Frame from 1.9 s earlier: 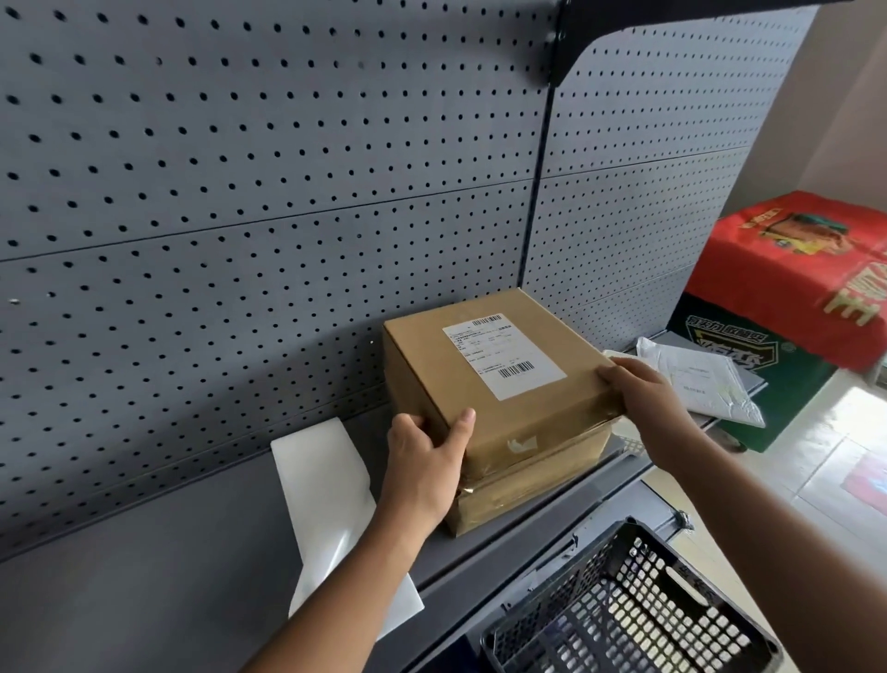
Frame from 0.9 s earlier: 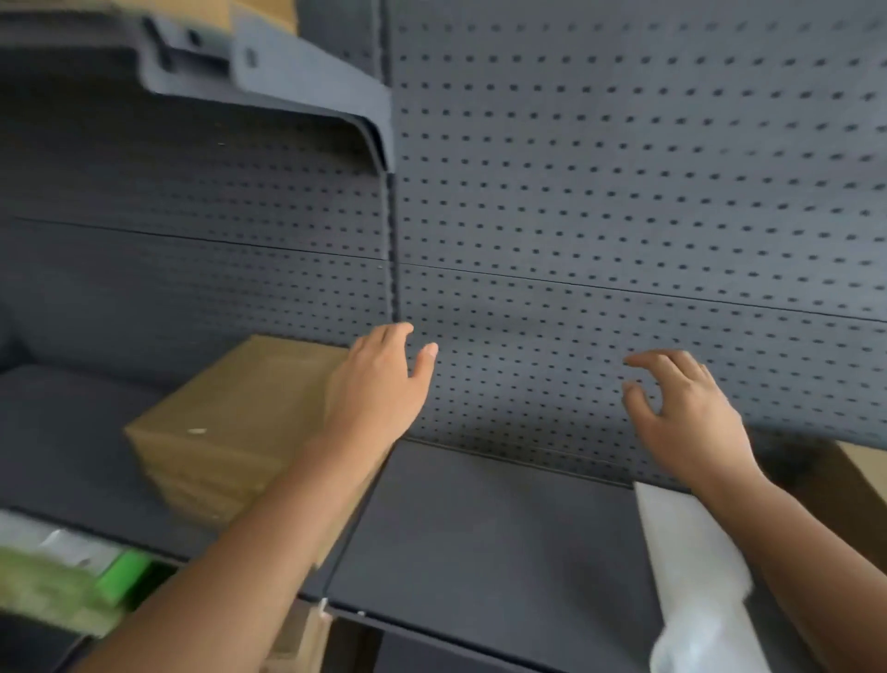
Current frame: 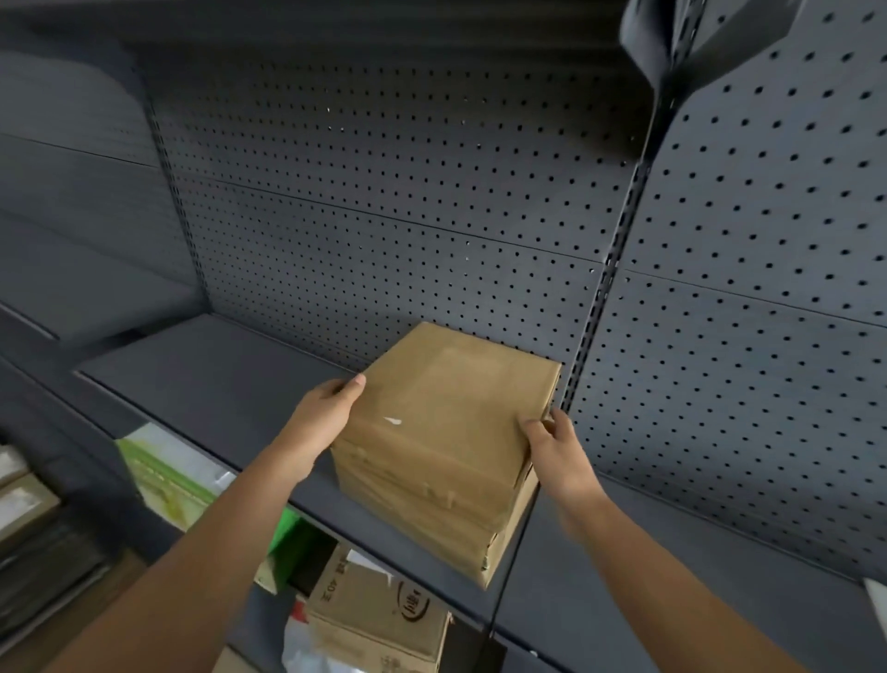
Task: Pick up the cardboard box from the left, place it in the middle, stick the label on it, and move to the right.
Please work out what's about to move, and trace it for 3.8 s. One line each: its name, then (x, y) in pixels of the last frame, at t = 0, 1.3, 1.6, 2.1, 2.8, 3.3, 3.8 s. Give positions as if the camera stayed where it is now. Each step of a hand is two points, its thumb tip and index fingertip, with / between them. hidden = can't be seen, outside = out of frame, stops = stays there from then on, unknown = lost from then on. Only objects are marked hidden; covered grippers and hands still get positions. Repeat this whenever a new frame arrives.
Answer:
cardboard box with a white scuff: (446, 416) (886, 625) (835, 624) (811, 619) (848, 638) stops
strip of labels on white backing paper: (877, 604) (877, 604) (877, 604) (877, 604) (877, 604) outside outside
left hand: (364, 373)/(362, 385) (720, 543)/(692, 519) (687, 548)/(655, 522) (673, 553)/(638, 525) (791, 569)/(762, 504) outside outside
right hand: (525, 414)/(539, 406) outside outside/(882, 613) (871, 629)/(850, 609) outside outside outside

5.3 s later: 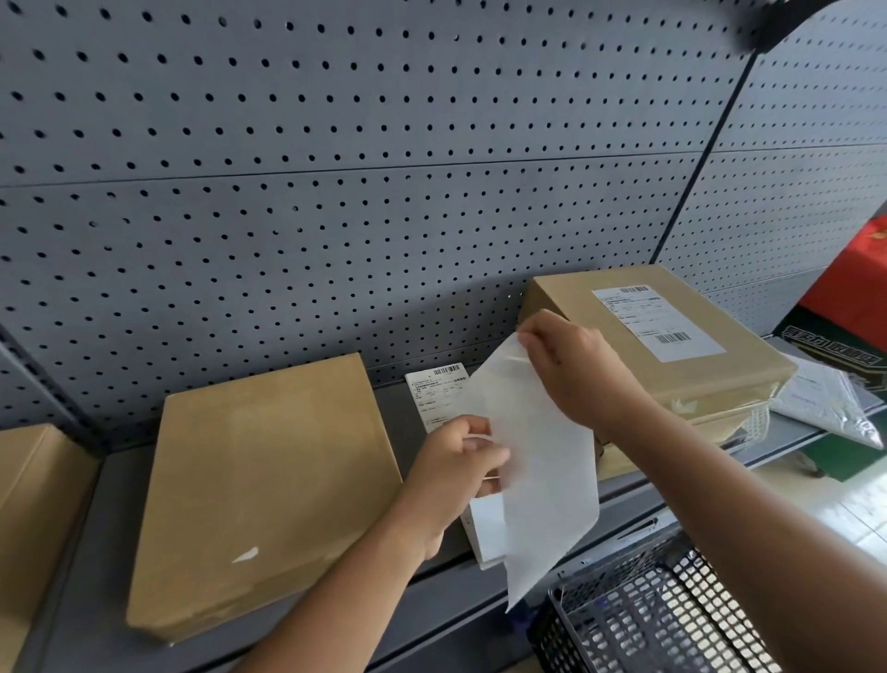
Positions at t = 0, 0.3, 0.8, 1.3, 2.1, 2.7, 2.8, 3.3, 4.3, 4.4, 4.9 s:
strip of labels on white backing paper: (534, 465) (530, 472) (530, 482) (514, 489) (481, 455) stops
white shipping label: hidden (517, 395) (533, 331) (570, 268) (479, 324) (292, 374) (270, 399) (225, 434) (265, 444) stops
left hand: (505, 444)/(507, 434) (497, 379)/(510, 392) (500, 424)/(509, 429) (503, 467)/(512, 471) (443, 396)/(451, 410) (275, 385)/(298, 381) (243, 396)/(264, 391) (194, 430)/(216, 424) (242, 436)/(218, 415) stops
right hand: (528, 332)/(522, 341) (516, 349)/(510, 357) (578, 262)/(569, 275) (631, 188)/(612, 200) (512, 261)/(502, 274) (274, 439)/(271, 425) (251, 453)/(247, 427) (287, 412)/(285, 434) (310, 423)/(316, 414) stops

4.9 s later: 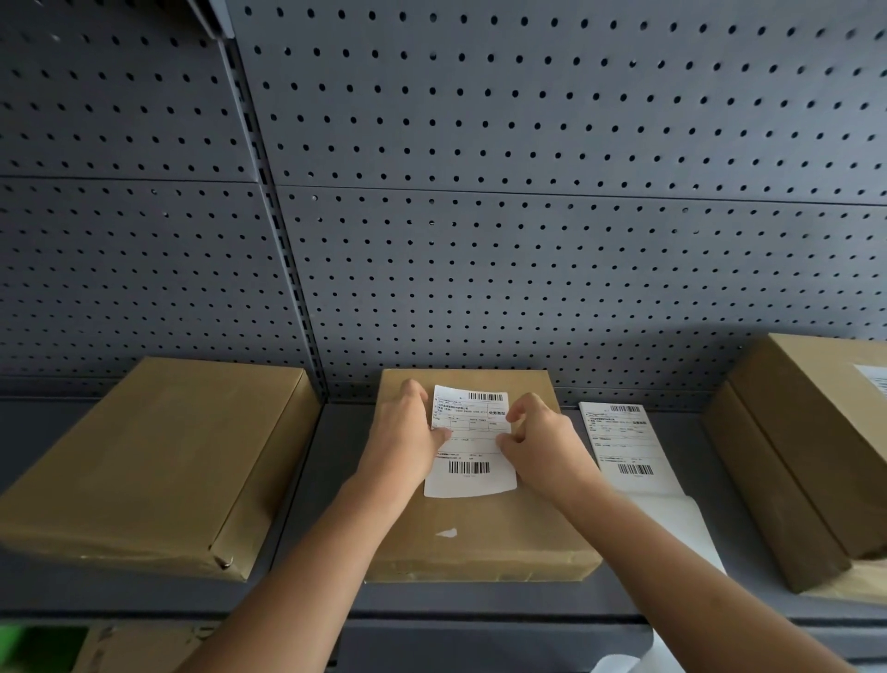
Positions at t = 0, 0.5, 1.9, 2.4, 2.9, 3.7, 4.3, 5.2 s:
cardboard box with a white scuff: (475, 472) (475, 472) (475, 472) (475, 472) (475, 472) (498, 462) (773, 362) outside
white shipping label: (470, 441) (463, 444) (470, 448) (470, 448) (470, 448) (504, 428) (803, 318) outside
left hand: (446, 426)/(425, 399) (455, 416)/(456, 376) (443, 450)/(440, 404) (469, 513)/(468, 450) (414, 511)/(403, 449) (416, 478)/(414, 476) (711, 361)/(665, 370) outside
right hand: (506, 433)/(511, 419) (472, 426)/(467, 395) (498, 456)/(497, 415) (470, 515)/(466, 458) (549, 536)/(536, 467) (608, 502)/(594, 477) outside outside

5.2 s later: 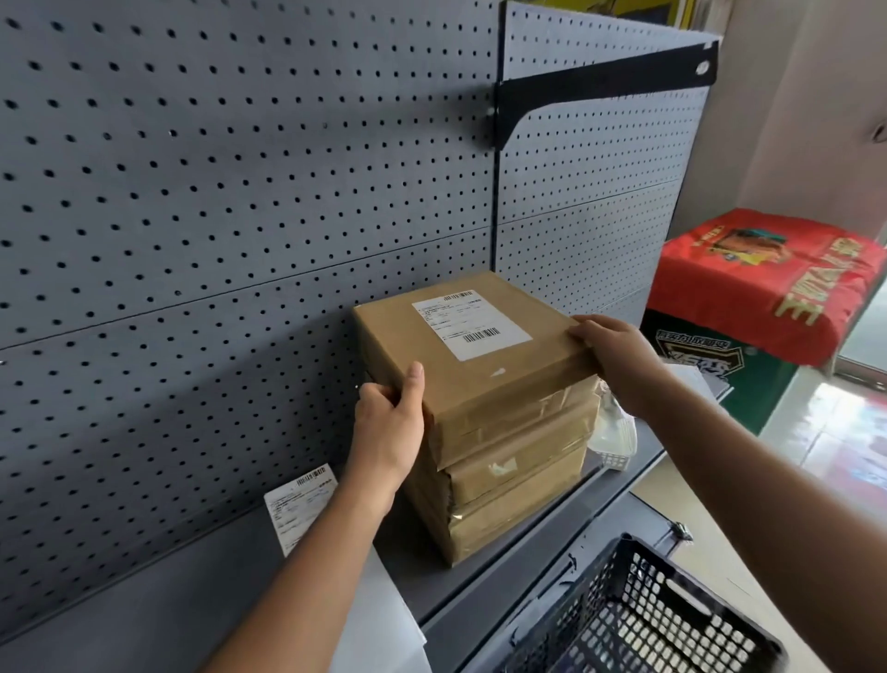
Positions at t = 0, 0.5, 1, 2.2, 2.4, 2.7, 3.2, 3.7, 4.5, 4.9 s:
strip of labels on white backing paper: (358, 590) (358, 590) (358, 590) (358, 590) (358, 590) (358, 590) (358, 590) (358, 590) (358, 590) (362, 626)
left hand: (416, 362)/(405, 390) (389, 363)/(367, 371) (49, 446)/(19, 423) outside outside outside outside outside outside (159, 622)/(160, 580)
right hand: (570, 329)/(561, 324) (570, 310)/(568, 301) (316, 342)/(319, 323) outside outside outside (64, 664)/(109, 599) (168, 628)/(190, 586) (298, 568)/(298, 536) (344, 575)/(334, 548)

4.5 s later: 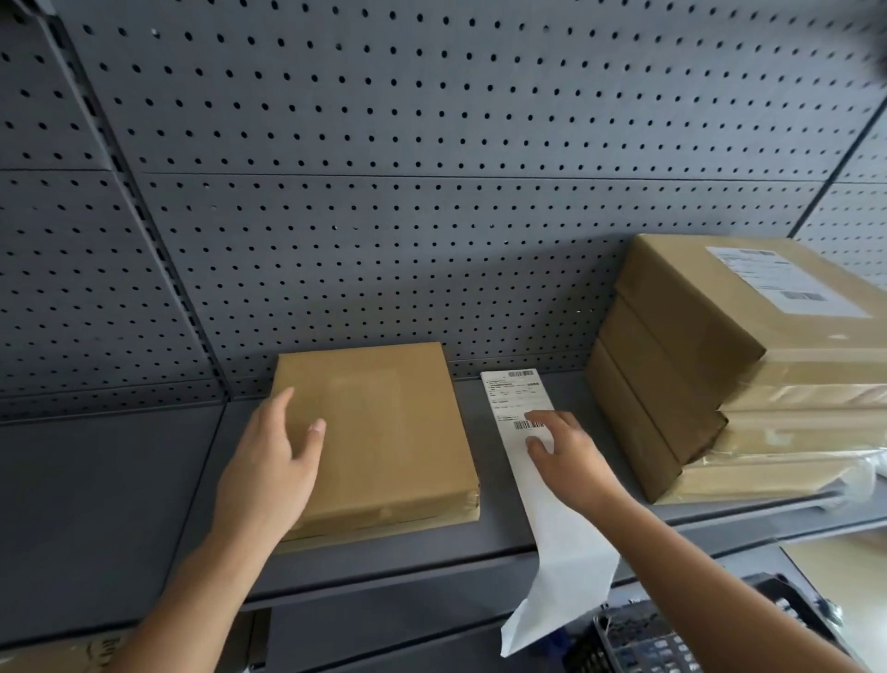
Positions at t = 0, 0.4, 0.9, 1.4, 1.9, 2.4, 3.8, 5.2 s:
strip of labels on white backing paper: (554, 506) (573, 507) (608, 485) (653, 485) (639, 481) (627, 498) (639, 481) (594, 489)
white shipping label: hidden hidden hidden hidden hidden hidden (610, 387) (669, 244)
left hand: (320, 417)/(289, 383) (466, 422)/(459, 394) (532, 427)/(531, 434) (568, 392)/(564, 420) (588, 397)/(590, 405) (588, 421)/(594, 419) (588, 423)/(586, 440) (569, 459)/(563, 471)
right hand: (531, 437)/(527, 413) (555, 462)/(544, 438) (582, 425)/(575, 421) (614, 398)/(609, 391) (637, 429)/(627, 421) (619, 422)/(614, 411) (627, 338)/(618, 352) (732, 185)/(715, 205)

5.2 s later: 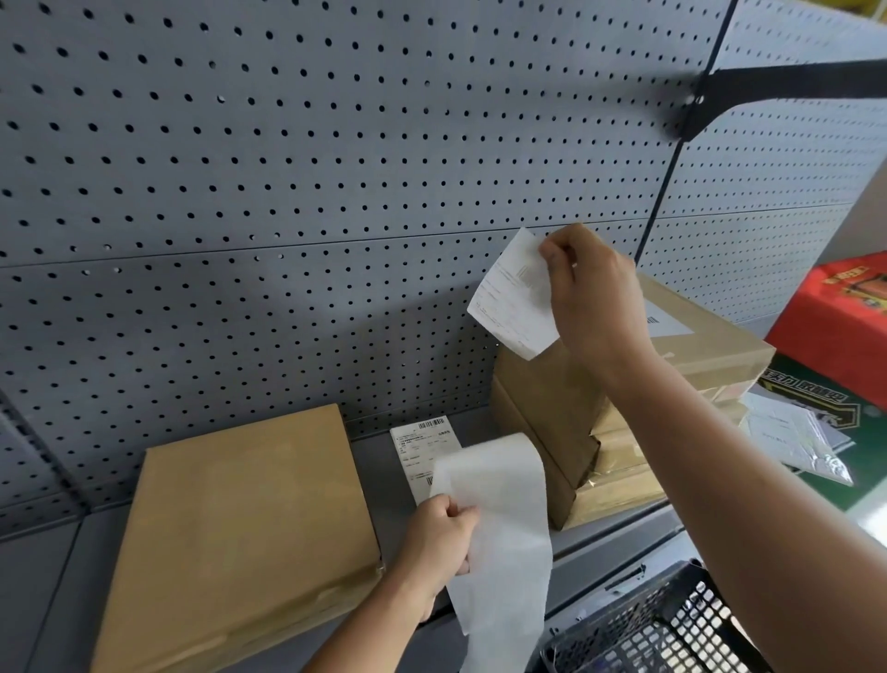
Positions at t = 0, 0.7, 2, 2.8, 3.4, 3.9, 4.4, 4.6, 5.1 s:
strip of labels on white backing paper: (496, 534) (408, 494) stops
white shipping label: (518, 294) (452, 388) (239, 477) (246, 496) (248, 498) (245, 503) stops
left hand: (472, 507)/(467, 521) (404, 431)/(413, 454) (188, 487)/(198, 496) (201, 499)/(195, 517) (201, 497)/(198, 512) (212, 477)/(210, 440) (224, 481)/(219, 442) (218, 482)/(211, 444) (210, 518)/(211, 468)
right hand: (556, 241)/(549, 257) (476, 341)/(470, 350) (292, 453)/(290, 474) (290, 469)/(300, 484) (292, 472)/(304, 481) (278, 464)/(277, 452) (271, 468)/(279, 433) (278, 466)/(287, 429) (242, 512)/(260, 466)

